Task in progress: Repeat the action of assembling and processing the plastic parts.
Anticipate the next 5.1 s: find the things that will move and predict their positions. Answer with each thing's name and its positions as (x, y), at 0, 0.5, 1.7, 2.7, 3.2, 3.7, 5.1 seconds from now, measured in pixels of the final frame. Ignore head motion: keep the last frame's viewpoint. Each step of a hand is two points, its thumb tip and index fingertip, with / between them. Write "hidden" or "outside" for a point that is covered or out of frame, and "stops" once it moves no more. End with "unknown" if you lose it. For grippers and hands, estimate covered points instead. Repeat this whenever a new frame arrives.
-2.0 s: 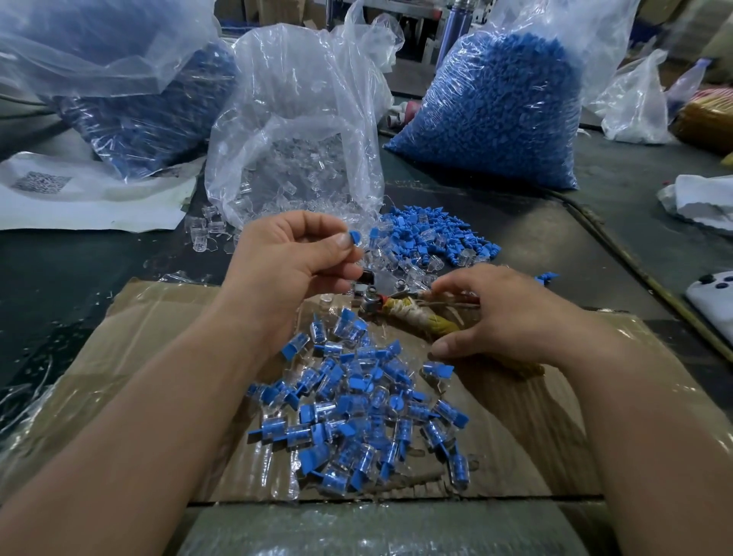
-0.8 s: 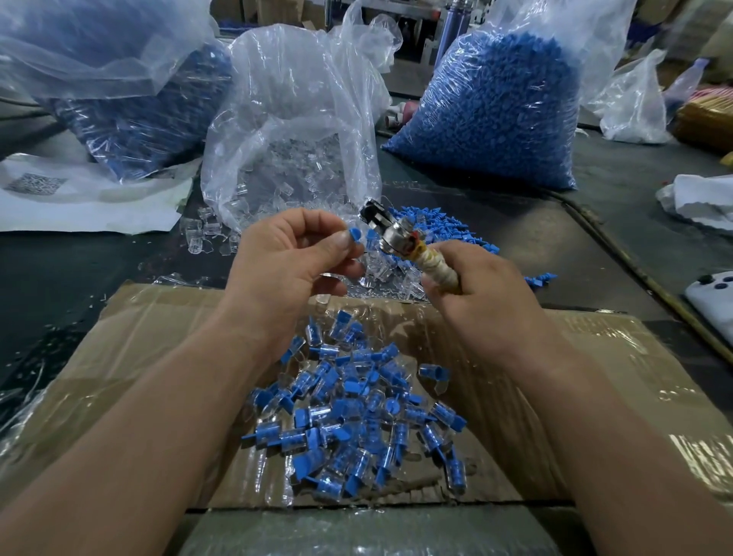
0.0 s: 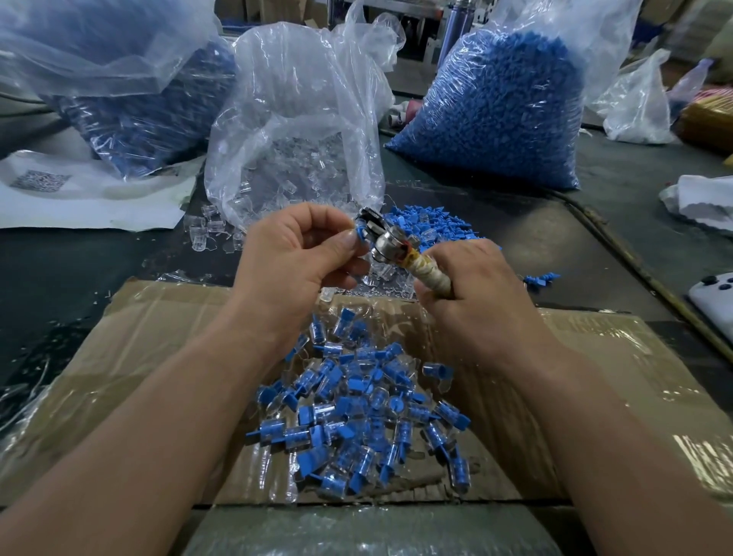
pliers with taped handle: (429, 271) (426, 270) (428, 316) (434, 327) stops
assembled blue and clear plastic piece: (359, 232) (357, 228) (348, 324) hidden hidden hidden hidden
clear plastic housing: hidden hidden hidden hidden (340, 250) (341, 259) (373, 260)
left hand: (354, 239)/(359, 230) (353, 233)/(356, 224) (391, 263)/(380, 291) (330, 261)/(333, 246) (343, 242)/(353, 243) (349, 274)/(346, 219) (371, 267)/(374, 254)
right hand: (411, 277)/(418, 276) (407, 278)/(422, 285) (397, 346)/(404, 295) (471, 246)/(466, 239) (427, 262)/(434, 250) (471, 268)/(442, 265) (390, 257)/(401, 256)

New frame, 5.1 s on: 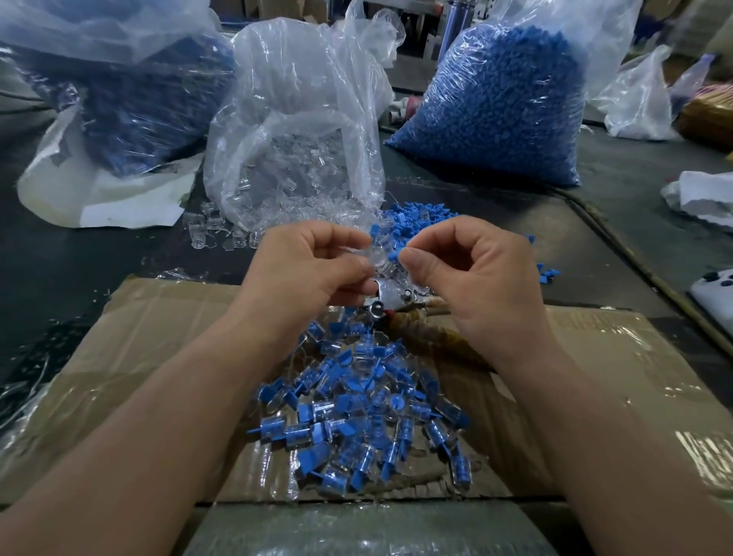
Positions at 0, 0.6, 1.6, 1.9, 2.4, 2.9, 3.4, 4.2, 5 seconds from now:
pliers with taped handle: (426, 322) (426, 322) (426, 322) (426, 322) (426, 322) (438, 323) (443, 281) (429, 267) (417, 273)
clear plastic housing: (373, 257) (385, 271) (380, 264) (382, 265) (382, 272) (358, 241) (348, 236) (348, 229) (339, 230)
small blue plastic plug: (400, 254) (395, 268) (393, 262) (393, 263) (389, 272) (365, 238) (353, 232) (353, 224) (343, 226)
left hand: (372, 264)/(375, 251) (389, 277)/(397, 263) (366, 268)/(392, 268) (380, 274)/(391, 263) (385, 279)/(389, 273) (358, 243)/(360, 238) (347, 237)/(349, 230) (349, 230)/(352, 222) (338, 231)/(344, 226)
right hand: (390, 254)/(402, 252) (382, 269)/(399, 280) (381, 272)/(385, 229) (382, 271)/(385, 227) (370, 285)/(372, 242) (430, 376)/(418, 290) (447, 295)/(440, 285) (408, 284)/(423, 276) (401, 288)/(414, 285)

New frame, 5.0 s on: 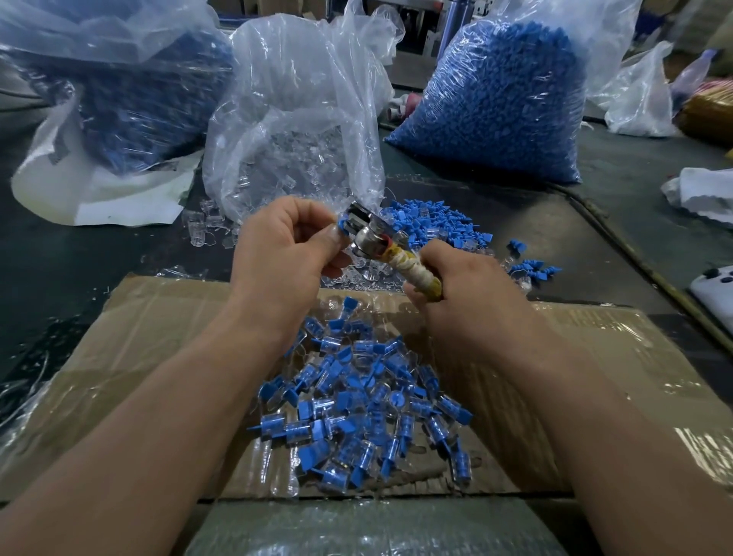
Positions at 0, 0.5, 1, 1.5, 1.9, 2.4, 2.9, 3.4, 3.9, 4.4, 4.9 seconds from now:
pliers with taped handle: (417, 271) (420, 271) (425, 310) (430, 315) stops
clear plastic housing: (339, 227) (333, 221) (379, 309) hidden hidden hidden hidden hidden hidden hidden hidden
small blue plastic plug: (342, 224) (336, 218) (386, 303) hidden hidden hidden hidden hidden hidden hidden hidden
clear plastic housing: hidden hidden hidden hidden hidden hidden (339, 250) (348, 251) (365, 237) (366, 241) (370, 235)
left hand: (338, 229)/(344, 223) (328, 224)/(332, 215) (394, 300)/(388, 294) (297, 238)/(295, 224) (313, 271)/(315, 269) (328, 254)/(320, 221) (343, 268)/(348, 241) (351, 261)/(355, 242) (368, 242)/(367, 251) (368, 246)/(364, 253) (371, 240)/(364, 250)
right hand: (401, 285)/(414, 283) (415, 290)/(406, 268) (393, 340)/(402, 289) (392, 332)/(401, 281) (392, 325)/(401, 283) (473, 236)/(478, 221) (490, 258)/(482, 249) (469, 241)/(449, 231) (442, 240)/(417, 234) (421, 258)/(416, 260) (420, 264)/(415, 262)

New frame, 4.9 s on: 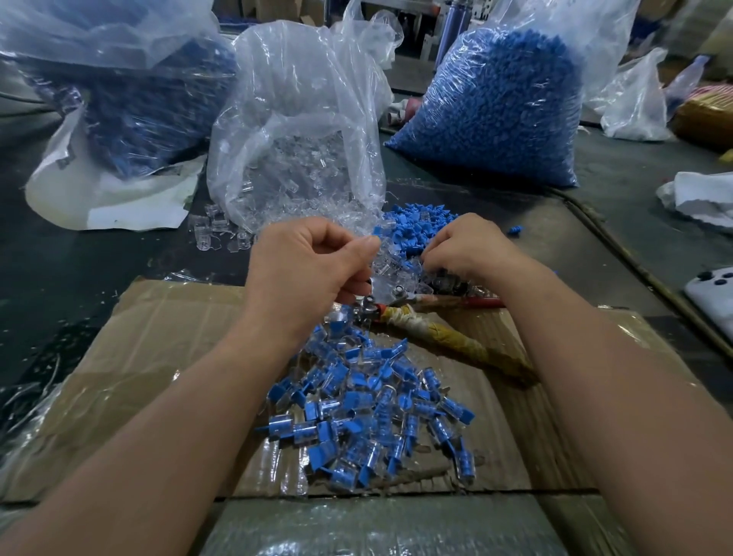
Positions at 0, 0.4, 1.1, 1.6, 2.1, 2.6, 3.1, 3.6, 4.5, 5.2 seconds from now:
pliers with taped handle: (433, 321) (433, 321) (433, 321) (433, 321) (433, 321) (433, 321) (433, 321) (433, 321) (429, 318) (439, 268)
clear plastic housing: (374, 240) (375, 254) (390, 266) (383, 264) (384, 265) (386, 267) (388, 266) (384, 272) (367, 255) (359, 239)
small blue plastic plug: hidden (448, 238) (404, 256) (392, 261) (390, 262) (393, 267) (396, 266) (391, 273) (374, 253) (365, 236)
left hand: (375, 245)/(369, 254) (378, 257)/(375, 249) (387, 274)/(386, 263) (390, 273)/(386, 258) (387, 271)/(389, 259) (393, 279)/(389, 267) (394, 278)/(392, 266) (390, 287)/(389, 272) (371, 262)/(367, 254) (359, 242)/(359, 234)
right hand: (422, 267)/(416, 265) (441, 251)/(436, 231) (394, 262)/(403, 251) (384, 263)/(395, 255) (378, 268)/(392, 247) (384, 279)/(383, 236) (389, 275)/(392, 232) (386, 279)/(384, 238) (410, 337)/(422, 305) (426, 277)/(431, 272)

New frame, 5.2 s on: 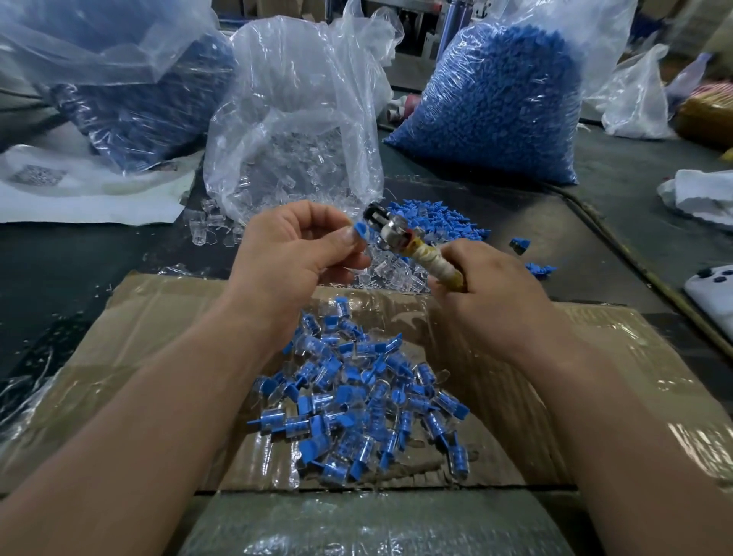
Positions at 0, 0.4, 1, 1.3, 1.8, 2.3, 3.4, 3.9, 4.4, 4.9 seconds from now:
pliers with taped handle: (435, 263) (429, 267) (424, 267) (421, 268) (436, 284) (434, 304) (434, 318) stops
clear plastic housing: (355, 233) (352, 232) (349, 229) (348, 227) (368, 276) hidden hidden hidden hidden hidden
small blue plastic plug: (361, 229) (357, 228) (353, 224) (351, 221) (364, 271) hidden hidden hidden hidden hidden
left hand: (355, 236)/(354, 228) (352, 239)/(355, 229) (351, 231)/(355, 225) (348, 231)/(352, 225) (358, 258)/(375, 264) (305, 241)/(319, 231) (338, 241)/(339, 245) (347, 243)/(350, 247) (337, 231)/(340, 235) (348, 243)/(351, 243)
right hand: (423, 272)/(428, 267) (413, 281)/(416, 272) (408, 278)/(416, 275) (408, 278)/(410, 270) (431, 292)/(419, 271) (401, 332)/(416, 289) (450, 248)/(444, 243) (432, 267)/(424, 268) (417, 267)/(414, 267) (443, 234)/(439, 223)

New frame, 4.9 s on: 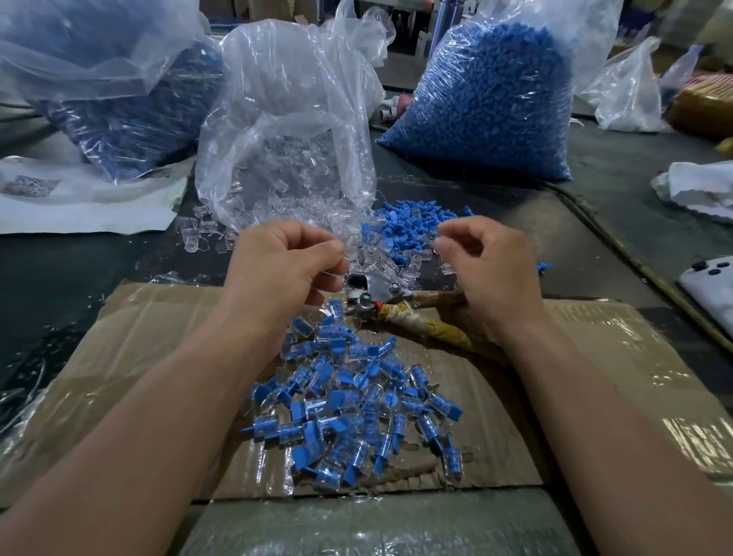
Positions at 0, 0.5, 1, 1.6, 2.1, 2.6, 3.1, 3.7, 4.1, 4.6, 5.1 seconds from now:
clear plastic housing: (342, 243) (349, 247) (349, 249) (351, 248) (348, 246) (359, 255) (365, 257) (362, 263) (366, 263) stops
small blue plastic plug: hidden hidden hidden hidden (407, 248) (370, 255) (371, 255) (369, 264) (376, 262) stops
left hand: (340, 246)/(342, 247) (344, 252)/(351, 247) (345, 253)/(352, 248) (348, 252)/(354, 247) (345, 249)/(350, 246) (358, 254)/(355, 254) (365, 259)/(365, 261) (366, 270)/(363, 263) (362, 266)/(372, 263) (371, 274)/(369, 268) (370, 267)/(368, 263)
right hand: (435, 234)/(432, 224) (413, 253)/(412, 225) (435, 255)/(423, 221) (408, 249)/(393, 246) (411, 243)/(408, 244) (374, 254)/(367, 244) (356, 258)/(363, 227) (356, 280)/(356, 237) (366, 272)/(366, 232) (364, 275)/(364, 230) (370, 279)/(374, 232)

